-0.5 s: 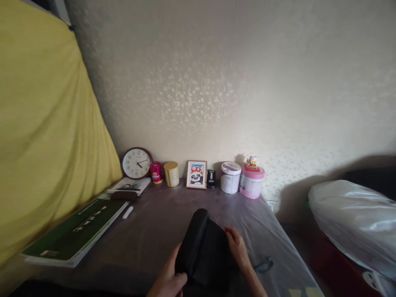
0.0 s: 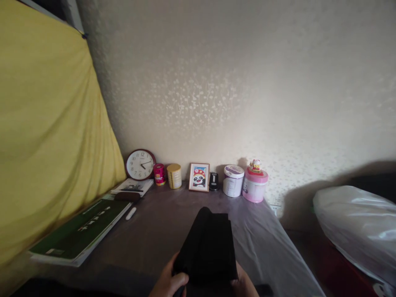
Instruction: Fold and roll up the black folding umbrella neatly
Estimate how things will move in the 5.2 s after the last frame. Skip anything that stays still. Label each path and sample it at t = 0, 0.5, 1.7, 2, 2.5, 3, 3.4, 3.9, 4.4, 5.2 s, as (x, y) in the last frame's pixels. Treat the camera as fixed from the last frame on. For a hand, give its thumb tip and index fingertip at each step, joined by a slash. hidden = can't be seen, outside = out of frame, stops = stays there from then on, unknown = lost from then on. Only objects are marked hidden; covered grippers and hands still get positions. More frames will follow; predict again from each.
left hand: (187, 276)/(189, 252) (193, 290)/(191, 253) outside/(192, 256) (191, 287)/(186, 262) (194, 289)/(196, 258) (194, 292)/(194, 257) (195, 289)/(194, 254) (195, 292)/(193, 253) outside/(191, 253) outside/(192, 257)

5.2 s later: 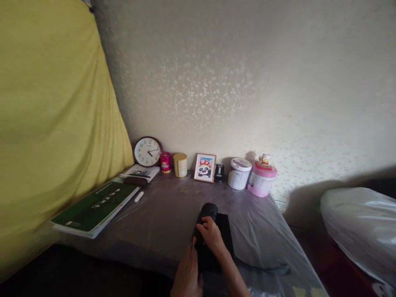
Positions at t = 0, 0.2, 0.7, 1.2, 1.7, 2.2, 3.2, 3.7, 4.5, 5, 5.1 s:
left hand: (193, 276)/(196, 241) (193, 275)/(195, 243) (197, 269)/(198, 240) (195, 270)/(200, 245) (196, 273)/(196, 241) (197, 271)/(196, 240) (195, 275)/(196, 239) (194, 274)/(193, 239) (193, 270)/(190, 233) (191, 273)/(191, 242) (191, 274)/(190, 243)
right hand: (199, 225)/(201, 220) (198, 227)/(198, 222) (197, 229)/(194, 230) (199, 229)/(194, 229) (201, 214)/(197, 218) (221, 212)/(220, 206) (217, 224)/(217, 220) (202, 222)/(203, 217) (198, 222)/(196, 226) (199, 225)/(195, 226) (199, 226)/(195, 227)

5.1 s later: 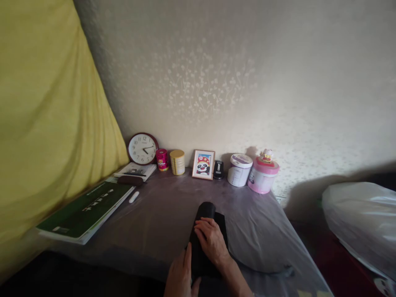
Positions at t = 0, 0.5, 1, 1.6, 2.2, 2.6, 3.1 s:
right hand: (198, 228)/(193, 229) (199, 212)/(194, 214) (225, 213)/(225, 209) (223, 235)/(223, 231) (222, 230)/(221, 227) (229, 229)/(224, 230) (210, 227)/(213, 220)

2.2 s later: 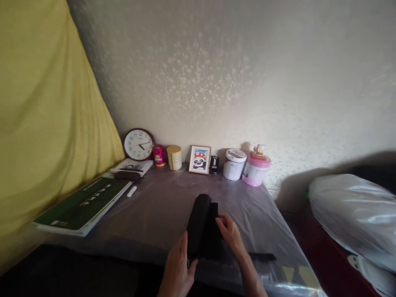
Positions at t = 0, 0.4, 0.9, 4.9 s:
right hand: (217, 219)/(216, 217) (223, 217)/(219, 219) (207, 216)/(209, 211) (200, 213)/(213, 205)

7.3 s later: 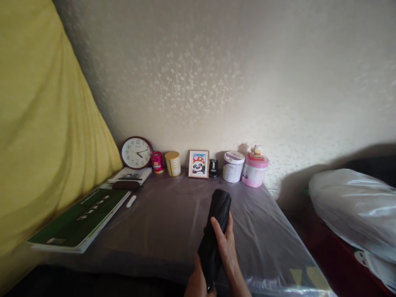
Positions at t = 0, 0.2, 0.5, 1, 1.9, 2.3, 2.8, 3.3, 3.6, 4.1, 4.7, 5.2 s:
black folding umbrella: (214, 235) (215, 238) (214, 236) (212, 236) (211, 238) (210, 239) (210, 236) (202, 238) stops
left hand: (215, 288)/(200, 251) (217, 291)/(210, 249) (213, 291)/(201, 248) (214, 288)/(200, 247) (213, 290)/(206, 243) (210, 288)/(197, 239) (204, 279)/(194, 234) (194, 271)/(194, 234) (195, 271)/(192, 235) (198, 266)/(191, 236) (194, 263)/(192, 232) (194, 266)/(199, 239)
right hand: (215, 219)/(228, 209) (219, 217)/(223, 210) (215, 219)/(226, 210) (212, 219)/(221, 210) (214, 219)/(213, 215) (212, 221)/(211, 218) (209, 223)/(211, 220) unknown

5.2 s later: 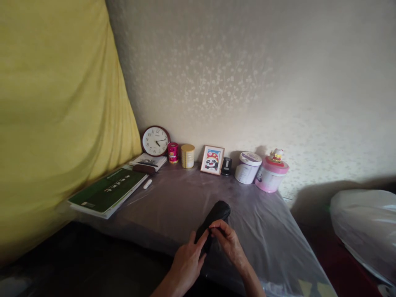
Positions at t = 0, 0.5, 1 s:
right hand: (213, 228)/(210, 229) (208, 222)/(202, 222) (207, 218)/(205, 220)

